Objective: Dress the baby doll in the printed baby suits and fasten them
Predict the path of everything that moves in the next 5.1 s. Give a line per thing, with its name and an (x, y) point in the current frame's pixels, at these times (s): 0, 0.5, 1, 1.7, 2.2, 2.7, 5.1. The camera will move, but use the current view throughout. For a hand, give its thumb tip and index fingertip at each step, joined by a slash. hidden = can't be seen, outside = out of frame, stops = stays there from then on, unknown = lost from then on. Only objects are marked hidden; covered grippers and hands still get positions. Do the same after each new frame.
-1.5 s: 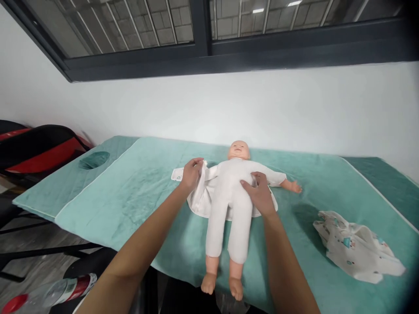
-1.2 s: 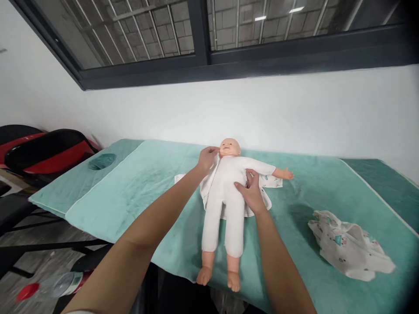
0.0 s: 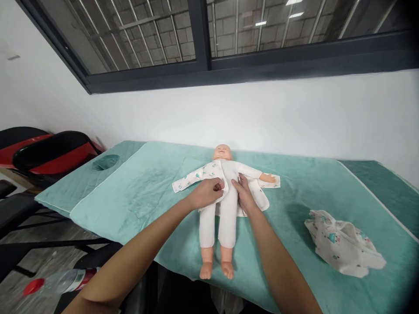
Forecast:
baby doll: (227, 197) (209, 204) (211, 198) stops
printed baby shirt: (213, 174) (230, 200) (237, 194) (235, 192) (218, 185) (217, 185) (221, 179)
left hand: (222, 193)/(224, 193) (245, 170)/(254, 163) (235, 166)/(242, 165) (248, 177)/(249, 174) (223, 160)/(228, 161) (204, 169)/(205, 169) unknown
right hand: (234, 180)/(237, 175) (231, 191)/(226, 182) (257, 176)/(260, 181) (246, 181)/(248, 180) (228, 202)/(223, 186) (238, 181)/(238, 187) (264, 312)/(254, 302)

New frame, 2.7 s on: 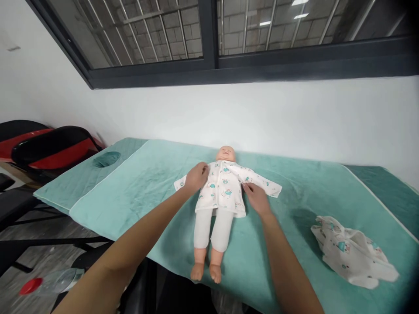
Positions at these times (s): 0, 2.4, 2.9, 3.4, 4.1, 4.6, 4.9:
printed baby pants: (352, 253) (352, 253) (338, 247) (349, 234) (261, 223) (229, 207) (222, 214)
right hand: (243, 183)/(242, 189) outside/(259, 309) (350, 246)/(359, 250) (390, 185)/(388, 193) (295, 252)/(301, 257) (250, 190)/(256, 181) (249, 175)/(265, 173)

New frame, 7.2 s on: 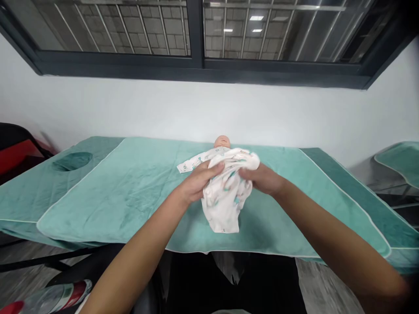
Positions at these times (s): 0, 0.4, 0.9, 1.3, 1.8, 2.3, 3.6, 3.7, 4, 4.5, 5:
printed baby pants: (227, 188) (212, 229) (220, 231) (230, 233) (223, 219) (222, 205) (225, 199) (224, 198) (216, 191) stops
left hand: (226, 168)/(231, 164) (211, 194)/(212, 193) (226, 211)/(223, 211) (229, 221)/(232, 211) (225, 193)/(227, 190) (228, 176)/(225, 172) (226, 170)/(222, 173) (227, 168)/(224, 171) (224, 154)/(222, 160) (218, 160)/(216, 163) (223, 161)/(220, 164)
right hand: (239, 172)/(225, 171) (221, 220)/(208, 217) (237, 215)/(231, 210) (241, 218)/(237, 216) (241, 203)/(238, 202) (240, 181)/(237, 181) (241, 181)/(243, 188) (233, 176)/(237, 182) (224, 165)/(223, 166) (223, 182)/(221, 181) (218, 179)/(222, 182)

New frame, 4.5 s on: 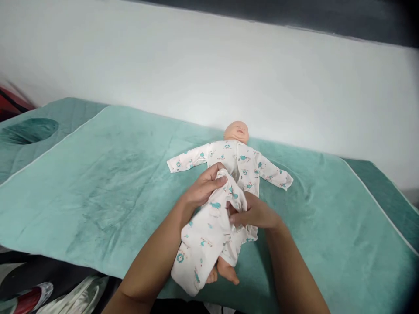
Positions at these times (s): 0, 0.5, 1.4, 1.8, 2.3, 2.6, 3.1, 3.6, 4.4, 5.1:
printed baby pants: (215, 227) (215, 228) (220, 224) (221, 217) (222, 215) (230, 214) (212, 237) (209, 259) (217, 247) (220, 247)
left hand: (228, 179)/(223, 179) (235, 178)/(230, 180) (230, 203)/(230, 198) (229, 196)/(237, 186) (229, 184)/(226, 183) (233, 210)/(239, 188) (220, 245)/(210, 228) (198, 289)/(191, 278) (203, 217)/(195, 221) (207, 171)/(208, 173)
right hand: (230, 220)/(226, 212) (223, 211)/(227, 214) (240, 192)/(234, 184) (239, 194)/(231, 185) (226, 223)/(220, 201) (239, 192)/(230, 186) (214, 222)/(214, 220) (206, 240)/(212, 226) (227, 231)/(226, 223) (253, 190)/(253, 181)

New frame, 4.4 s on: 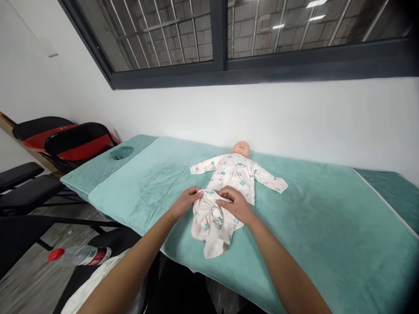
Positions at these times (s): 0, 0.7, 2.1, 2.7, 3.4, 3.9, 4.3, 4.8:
printed baby shirt: (235, 174) (233, 170) (213, 165) stops
printed baby pants: (214, 222) (216, 222) (216, 223) (225, 221) (225, 218) (222, 211) (222, 206) (223, 206)
left hand: (204, 194)/(200, 199) (210, 169)/(211, 171) (214, 185)/(212, 183) (212, 201)/(218, 197) (209, 184)/(212, 184) (217, 167)/(218, 169) (213, 178)/(215, 177) (213, 179)/(211, 179)
right hand: (217, 202)/(218, 199) (241, 183)/(244, 178) (238, 196)/(239, 199) (246, 186)/(246, 184) (243, 188)/(241, 175) (246, 173)/(245, 170) (245, 174)/(248, 181) (246, 178)/(249, 181)

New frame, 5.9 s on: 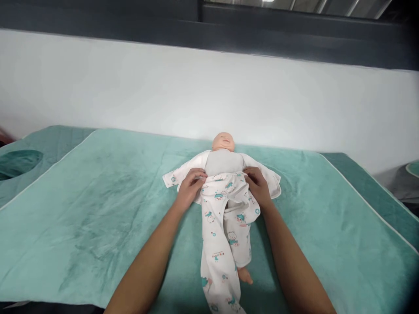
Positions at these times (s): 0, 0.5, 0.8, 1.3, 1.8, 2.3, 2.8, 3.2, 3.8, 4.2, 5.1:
printed baby pants: (226, 229) (227, 222) (227, 217) (227, 217) (225, 217) (223, 218) (222, 217) (221, 213) (223, 214) (225, 229) (229, 215)
left hand: (205, 179)/(207, 178) (210, 162)/(207, 163) (208, 166)/(208, 165) (208, 187)/(211, 181) (212, 176)/(207, 174) (204, 168)/(206, 165) (202, 164)/(205, 164) (202, 167)/(203, 165) (201, 189)/(204, 186) (202, 191)/(206, 189) (216, 202)/(220, 192)
right hand: (246, 176)/(245, 175) (246, 166)/(247, 174) (246, 167)/(246, 171) (246, 175)/(242, 176) (244, 173)/(248, 175) (247, 170)/(245, 166) (243, 165)/(242, 164) (246, 167)/(247, 164) (245, 264)/(238, 258) outside (245, 197)/(240, 187)

